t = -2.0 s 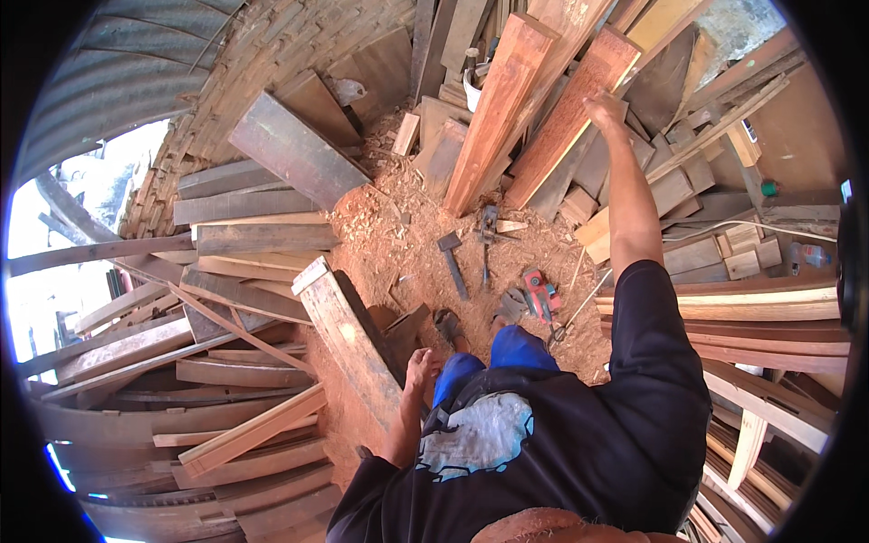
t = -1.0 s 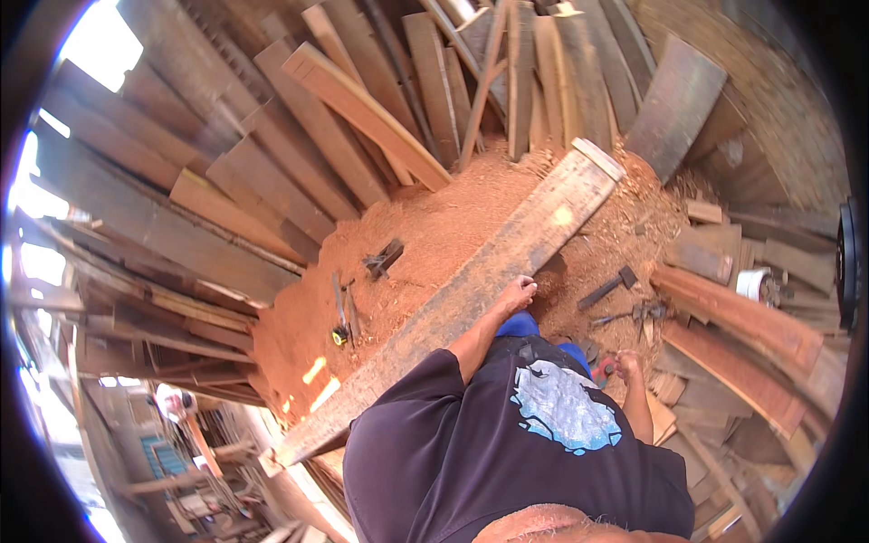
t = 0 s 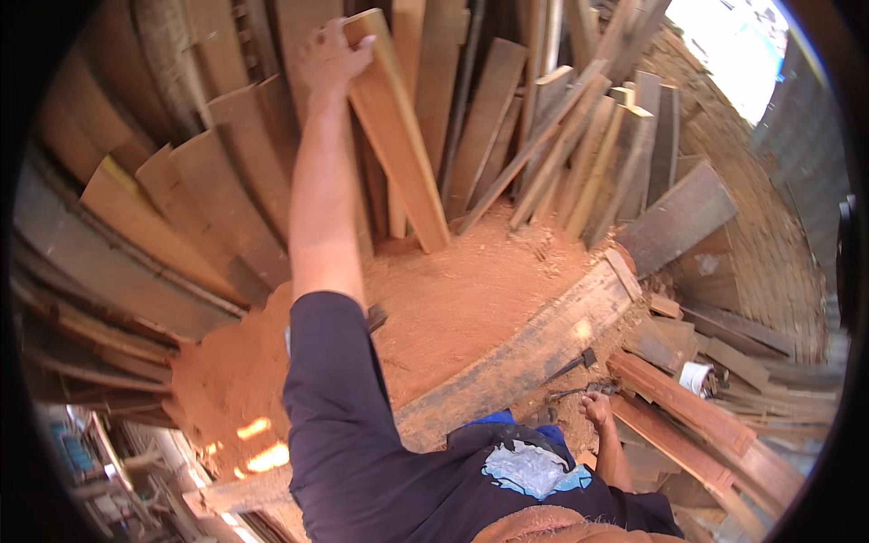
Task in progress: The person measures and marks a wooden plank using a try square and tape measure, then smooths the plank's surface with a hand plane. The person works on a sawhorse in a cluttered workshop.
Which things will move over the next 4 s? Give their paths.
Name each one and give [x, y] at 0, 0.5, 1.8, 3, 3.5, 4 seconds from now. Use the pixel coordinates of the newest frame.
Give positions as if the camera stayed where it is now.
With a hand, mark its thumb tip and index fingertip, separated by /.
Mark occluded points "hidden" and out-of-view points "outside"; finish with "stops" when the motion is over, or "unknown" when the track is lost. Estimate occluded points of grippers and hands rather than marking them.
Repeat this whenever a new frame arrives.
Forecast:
reddish wooden plank with pale edge: [398, 133] [421, 157] [476, 217] [500, 378] [494, 373] [484, 399]
left hand: [367, 44]/[332, 23] [447, 123]/[366, 97] [442, 352]/[470, 224] [443, 421]/[439, 420] [457, 414]/[470, 435] [454, 478]/[482, 484]
right hand: [580, 397]/[579, 397] [532, 317]/[536, 300] [446, 314]/[460, 269] [554, 352]/[549, 358] [554, 388]/[546, 386] [553, 442]/[526, 430]

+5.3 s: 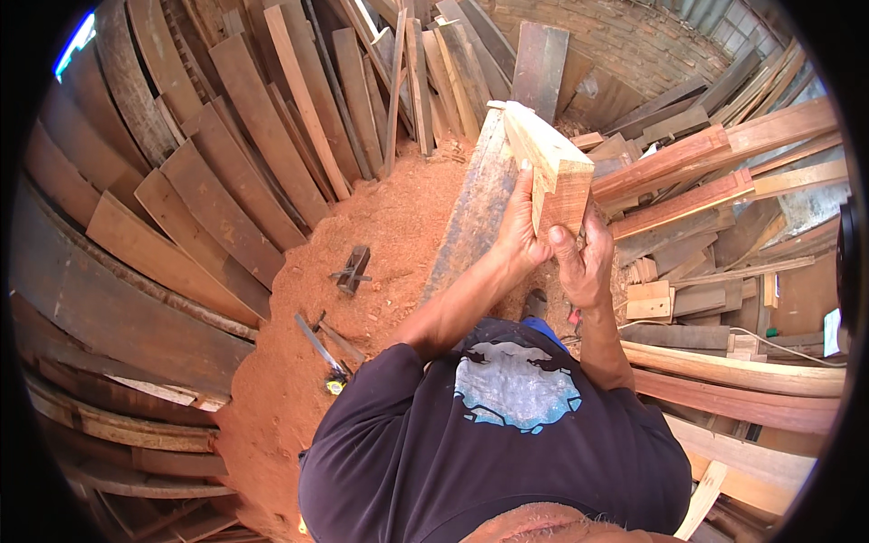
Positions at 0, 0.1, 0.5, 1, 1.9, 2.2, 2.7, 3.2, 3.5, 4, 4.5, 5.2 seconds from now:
reddish wooden plank with pale edge: [546, 163] [543, 160] [540, 153] [543, 182] [564, 178] [558, 179] [563, 171] [524, 149] [511, 150] [498, 189] [490, 227] [487, 203]
left hand: [521, 162]/[559, 162] [521, 160]/[559, 160] [520, 159]/[557, 160] [531, 180]/[551, 179] [524, 183]/[544, 185] [517, 194]/[540, 193] [530, 180]/[556, 182] [510, 164]/[541, 161] [501, 167]/[532, 162] [475, 213]/[497, 212] [448, 312]/[442, 298] [476, 303]/[466, 274]
right hand: [556, 227]/[568, 182] [554, 226]/[567, 180] [549, 224]/[562, 182] [596, 228]/[578, 190] [589, 224]/[576, 187] [580, 230]/[574, 191] [596, 232]/[576, 189] [553, 191]/[543, 163] [542, 196]/[536, 160] [554, 196]/[527, 196] [475, 287]/[473, 297] [521, 308]/[522, 312]

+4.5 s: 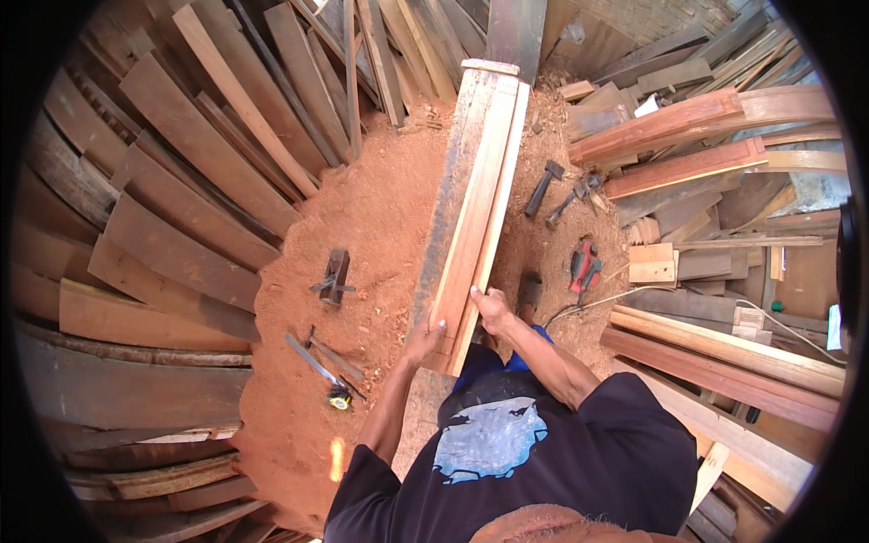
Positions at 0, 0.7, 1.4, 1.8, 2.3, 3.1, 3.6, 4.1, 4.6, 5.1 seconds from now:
reddish wooden plank with pale edge: [481, 224] [475, 194] [477, 172] [480, 170] [475, 191] [471, 198] [471, 198] [471, 198] [471, 198] [466, 232]
dark wooden hand plane: [334, 277] [334, 277] [334, 277] [334, 277] [334, 277] [345, 274] [387, 280] [453, 273] [443, 312] [521, 336]
left hand: [443, 322]/[434, 303] [473, 305]/[458, 273] [456, 218]/[430, 204] [462, 222]/[439, 208] [481, 211]/[452, 199] [336, 280]/[337, 281] [375, 301]/[375, 293] [417, 285]/[406, 265] [427, 320]/[430, 284] [443, 299]/[429, 284]
right hand: [470, 286]/[469, 294] [521, 299]/[522, 302] [573, 306]/[573, 312] [572, 279]/[570, 285] [519, 256]/[518, 258] [521, 308]/[525, 306] [396, 319]/[389, 279] [457, 291]/[458, 285] [481, 327]/[450, 319] [555, 333]/[522, 334]

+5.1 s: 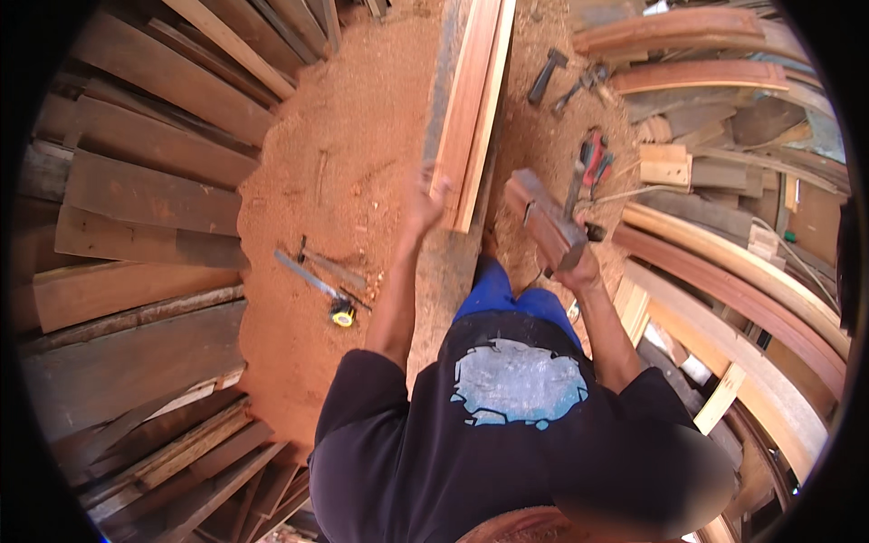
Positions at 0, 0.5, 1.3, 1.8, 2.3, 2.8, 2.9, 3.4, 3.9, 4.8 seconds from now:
reddish wooden plank with pale edge: [471, 102] [454, 126] [471, 67] stops
dark wooden hand plane: [546, 220] [540, 178] [460, 234] [468, 192] [488, 118] [497, 88] [498, 64] [487, 115] [486, 111] outside
left hand: [449, 181]/[430, 166] [444, 197]/[423, 181] [471, 272]/[453, 210] [480, 232]/[460, 167] [494, 160]/[474, 98] [508, 112]/[498, 69] [516, 95]/[503, 50] [499, 138]/[483, 86] [501, 137]/[481, 80] outside
right hand: [585, 216]/[548, 217] [538, 182]/[544, 171] [470, 262]/[472, 206] [481, 217]/[491, 163] [494, 147]/[508, 106] [504, 107]/[509, 86] [510, 82]/[514, 57] [493, 132]/[507, 85] [500, 132]/[510, 77] outside

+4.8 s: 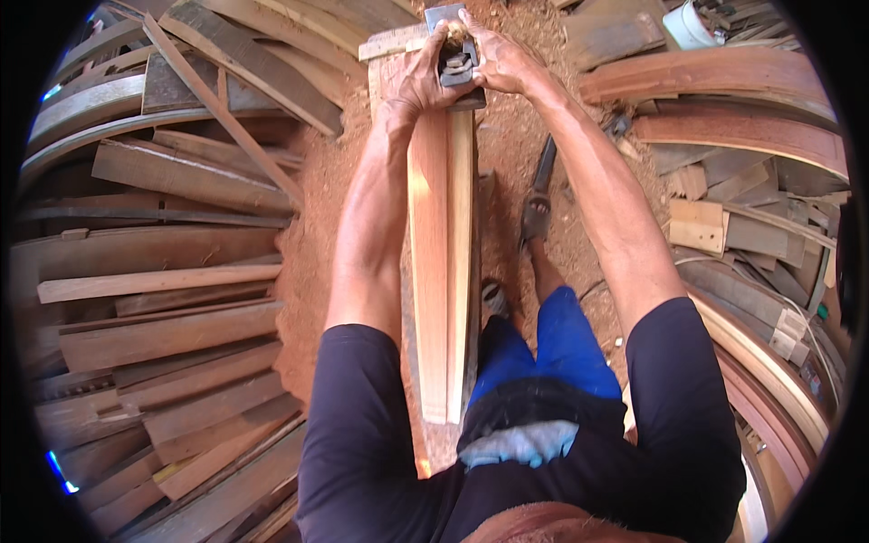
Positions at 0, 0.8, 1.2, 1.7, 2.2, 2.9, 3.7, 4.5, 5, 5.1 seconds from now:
reddish wooden plank with pale edge: [441, 244] [441, 244] [441, 244] [441, 244] [441, 244] [441, 244] [441, 244] [449, 220] [443, 251] [446, 257]
dark wooden hand plane: [455, 57] [464, 121] [462, 55] [459, 32] [461, 22] [456, 61] [584, 183] [563, 285] stops
left hand: [480, 89]/[449, 30] [482, 159]/[447, 85] [486, 97]/[445, 33] [480, 67]/[444, 9] [487, 47]/outside [491, 99]/[454, 37] [441, 275]/[370, 251] [443, 347]/[406, 293] [435, 334]/[409, 323] [438, 338]/[412, 331]
right hand: [471, 78]/[472, 15] [485, 152]/[470, 80] [483, 87]/[461, 33] [477, 65]/[456, 19] [478, 38]/outside [488, 89]/[465, 42] [588, 173]/[582, 188] [563, 273]/[572, 295] [567, 271]/[583, 289] [563, 272]/[581, 289]

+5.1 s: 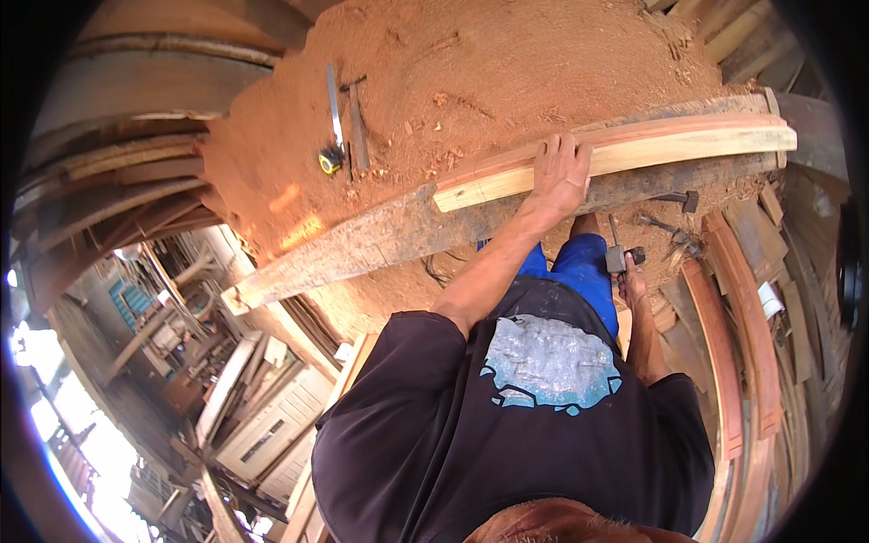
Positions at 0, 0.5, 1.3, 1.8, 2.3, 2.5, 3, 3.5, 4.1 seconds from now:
reddish wooden plank with pale edge: [625, 149] [607, 150] [616, 144] [713, 411] [696, 487] [704, 494] [699, 496] [679, 509] [681, 518]
dark wooden hand plane: [621, 259] [598, 251] [565, 270] [593, 300] [575, 288] [573, 295] [573, 298] [572, 291] [573, 287]
left hand: [582, 179]/[584, 151] [474, 198]/[467, 171] [457, 204]/[445, 177] [609, 468]/[609, 513] [597, 515]/outside [605, 519]/outside [599, 511]/outside [610, 516]/outside [603, 514]/outside
right hand: [628, 252]/[620, 272] [604, 241]/[603, 257] [574, 263]/[574, 287] [589, 295]/[583, 313] [571, 286]/[564, 297] [568, 289]/[562, 298] [569, 293]/[557, 306] [567, 289]/[562, 297] [570, 285]/[557, 300]

